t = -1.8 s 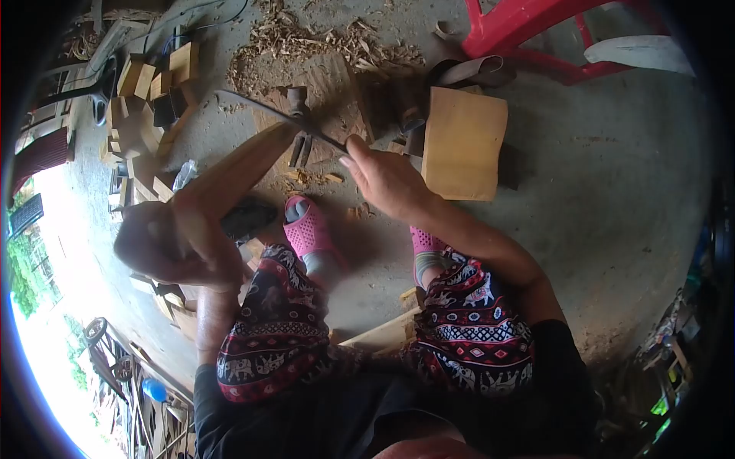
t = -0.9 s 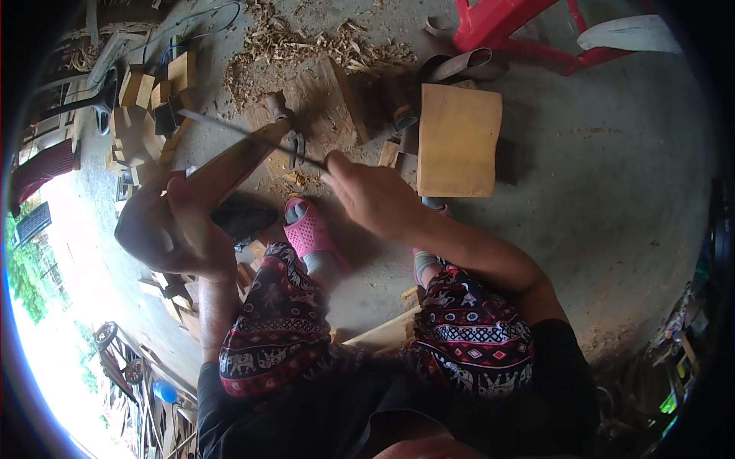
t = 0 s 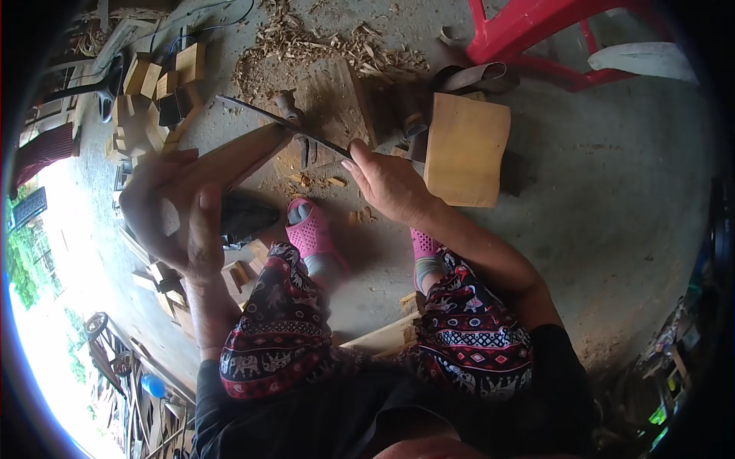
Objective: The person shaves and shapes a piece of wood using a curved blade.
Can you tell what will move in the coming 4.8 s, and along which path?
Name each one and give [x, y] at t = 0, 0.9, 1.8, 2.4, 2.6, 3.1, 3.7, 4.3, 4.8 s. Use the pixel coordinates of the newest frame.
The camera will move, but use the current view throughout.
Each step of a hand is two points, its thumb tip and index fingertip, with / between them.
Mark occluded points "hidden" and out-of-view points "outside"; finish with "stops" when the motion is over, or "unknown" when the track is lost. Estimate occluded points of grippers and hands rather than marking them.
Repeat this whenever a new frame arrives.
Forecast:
curved billhook knife: [317, 139] [316, 152] [325, 150] [312, 201] [329, 145] [288, 211] [300, 207] [298, 191] [295, 210]
claw hammer with rough wooden handle: [223, 169] [250, 208] [274, 204] [279, 212] [242, 200] [246, 206] [234, 211] [231, 209] [236, 212]
left hand: [200, 180]/[163, 164] [234, 269]/[177, 260] [282, 285]/[230, 267] [292, 276]/[252, 288] [220, 241]/[186, 235] [220, 275]/[197, 255] [222, 266]/[194, 248] [214, 258]/[188, 239] [219, 258]/[186, 240]
right hand: [347, 167]/[359, 160] [348, 180]/[360, 171] [360, 180]/[372, 170] [358, 201]/[368, 190] [359, 169]/[369, 161] [336, 225]/[332, 208] [353, 219]/[356, 208] [343, 213]/[350, 202] [343, 221]/[344, 208]

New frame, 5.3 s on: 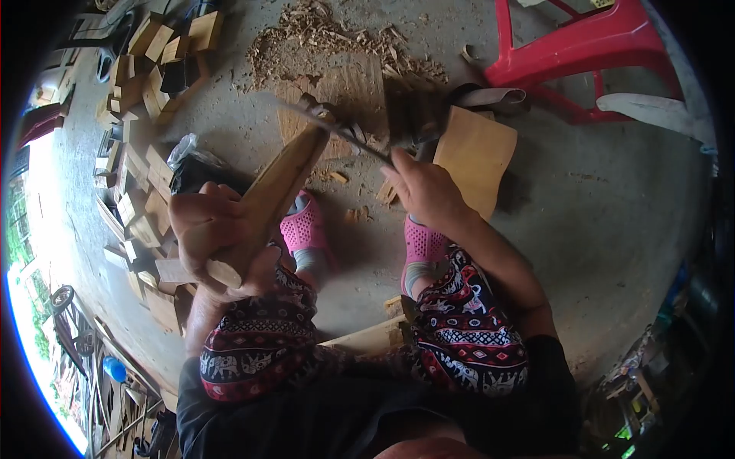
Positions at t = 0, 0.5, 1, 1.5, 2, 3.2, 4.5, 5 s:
curved billhook knife: [356, 143] [325, 165] [314, 204] [354, 146] [368, 136] [362, 133] [352, 143] [368, 122]
claw hammer with rough wooden handle: [272, 193] [278, 180] [291, 177] [283, 188] [295, 189] [320, 188] [336, 170] [336, 171]
left hand: [276, 248]/[234, 221] [277, 243]/[232, 215] [281, 248]/[245, 225] [281, 245]/[244, 222] [298, 260]/[266, 245] [329, 262]/[317, 269] [345, 284]/[337, 272] [342, 286]/[334, 274]
right hand: [387, 175]/[397, 166] [370, 195]/[379, 184] [370, 214]/[375, 198] [383, 177]/[393, 167] [395, 166]/[404, 157] [389, 164]/[400, 153] [387, 168]/[399, 155] [393, 157]/[404, 149]

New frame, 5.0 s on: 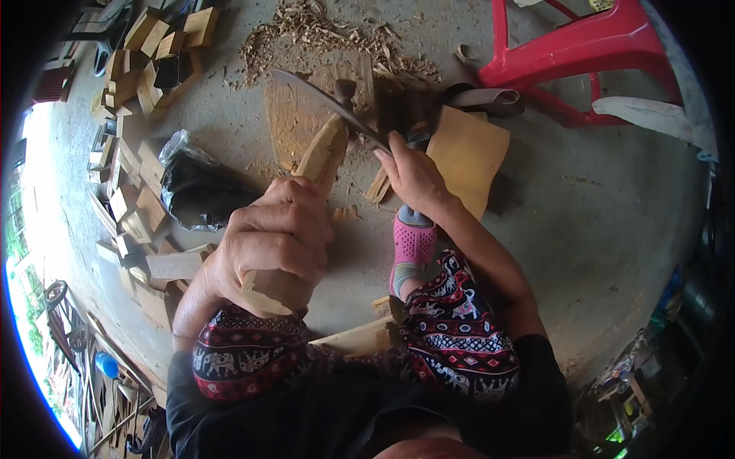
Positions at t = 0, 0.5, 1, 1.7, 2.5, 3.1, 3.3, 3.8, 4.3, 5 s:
curved billhook knife: [356, 122] [360, 122] [360, 122] [361, 122] [350, 134] [341, 136] [333, 139] [353, 120] [339, 137] [349, 124]
claw hammer with rough wooden handle: [316, 172] [317, 175] [301, 161] [271, 135] [244, 142] [277, 165] [282, 166] [313, 170] [327, 175] [312, 170]
left hand: [320, 288]/[312, 276] [320, 285]/[314, 278] [300, 260]/[285, 211] [189, 192]/[192, 124] [200, 135]/[177, 140] [258, 218]/[215, 209] [266, 209]/[222, 209] [342, 248]/[302, 252] [355, 263]/[331, 263] [327, 244]/[284, 245]
right hand: [381, 157]/[392, 149] [384, 157]/[395, 151] [386, 157]/[399, 151] [385, 162]/[396, 153] [366, 176]/[369, 165] [369, 176]/[379, 168] [361, 174]/[372, 165] [373, 158]/[384, 153] [368, 168]/[382, 161] [370, 160]/[381, 150]

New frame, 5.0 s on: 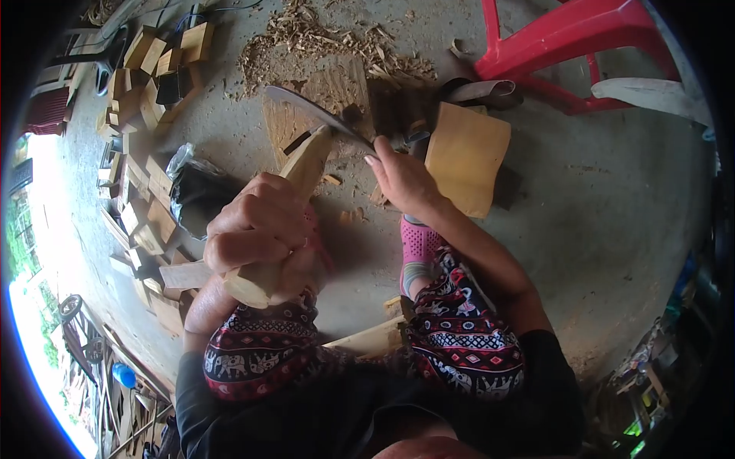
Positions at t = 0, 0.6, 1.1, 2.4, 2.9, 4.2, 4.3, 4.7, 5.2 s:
curved billhook knife: [346, 129] [330, 147] [340, 141] [352, 133] [330, 120] [326, 127] [338, 130] [343, 107] [315, 130]
claw hammer with rough wooden handle: [297, 179] [293, 180] [314, 187] [307, 180] [241, 167] [255, 175] [264, 179] [250, 173] [247, 182]
left hand: [317, 249]/[275, 252] [304, 254]/[272, 255] [335, 291]/[337, 277] [338, 259]/[310, 259] [190, 178]/[172, 176] [226, 210]/[197, 204] [240, 217]/[202, 198] [201, 215]/[179, 178] [227, 221]/[183, 196]
right hand: [368, 162]/[379, 152] [360, 176]/[371, 162] [366, 167]/[380, 159] [375, 161]/[387, 152] [356, 161]/[369, 155] [347, 159]/[358, 149] [358, 160]/[367, 147] [360, 147]/[374, 140] [348, 163]/[361, 153]

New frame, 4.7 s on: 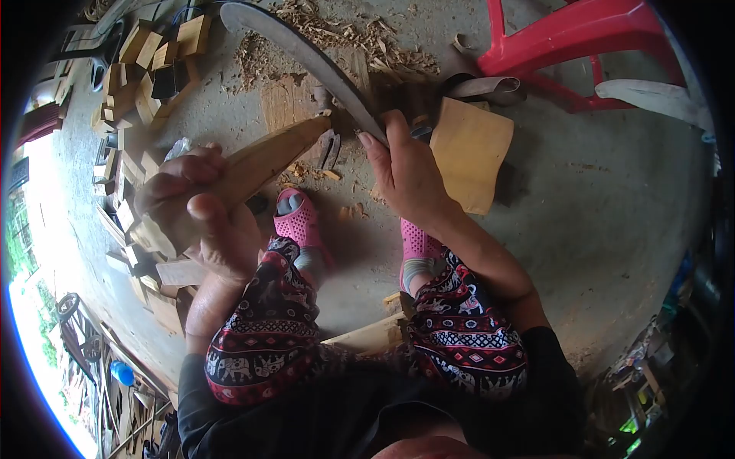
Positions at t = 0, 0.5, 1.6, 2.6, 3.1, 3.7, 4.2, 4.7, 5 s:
curved billhook knife: [348, 100] [317, 124] [331, 116] [337, 128] [324, 123] [339, 126] [339, 128] [337, 118] [341, 119]
claw hammer with rough wooden handle: [253, 169] [250, 178] [261, 187] [280, 199] [267, 192] [276, 184] [284, 198] stops
left hand: [201, 215]/[176, 174] [229, 221]/[181, 194] [268, 227]/[212, 216] [289, 244]/[239, 233] [278, 223]/[218, 227] [282, 215]/[222, 224] [316, 229]/[240, 236] [320, 231]/[245, 238] [322, 236]/[248, 242]
right hand: [365, 141]/[380, 135] [352, 158]/[365, 147] [356, 154]/[369, 141] [361, 162]/[373, 154] [352, 157]/[365, 148] [361, 155]/[370, 140] [362, 163]/[373, 150] [359, 155]/[373, 141] [362, 152]/[377, 144]

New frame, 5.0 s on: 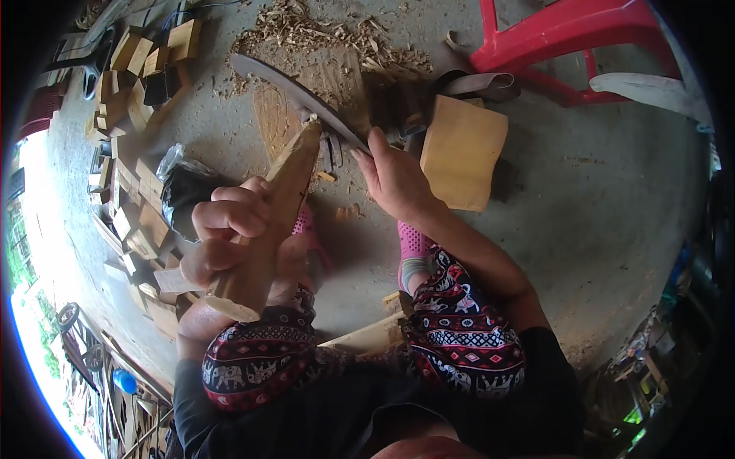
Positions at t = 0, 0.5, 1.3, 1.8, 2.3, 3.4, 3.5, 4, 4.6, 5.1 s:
curved billhook knife: [333, 120] [330, 113] [349, 121] [327, 138] [320, 141] [323, 150] [320, 150] [321, 159] stops
claw hammer with rough wooden handle: [278, 204] [266, 198] [247, 184] [285, 188] [280, 195] [305, 200] stops
left hand: [316, 243]/[241, 252] [282, 234]/[213, 228] [245, 273]/[209, 202] [324, 271]/[299, 263] [330, 292]/[305, 273] [342, 306]/[346, 289] [345, 306]/[349, 289] [356, 308]/[345, 292] [337, 312]/[342, 291] [338, 313]/[342, 293]
right hand: [355, 153]/[370, 145] [352, 149]/[366, 135] [373, 163]/[381, 151] [357, 168]/[366, 162] [359, 168]/[370, 161] stops

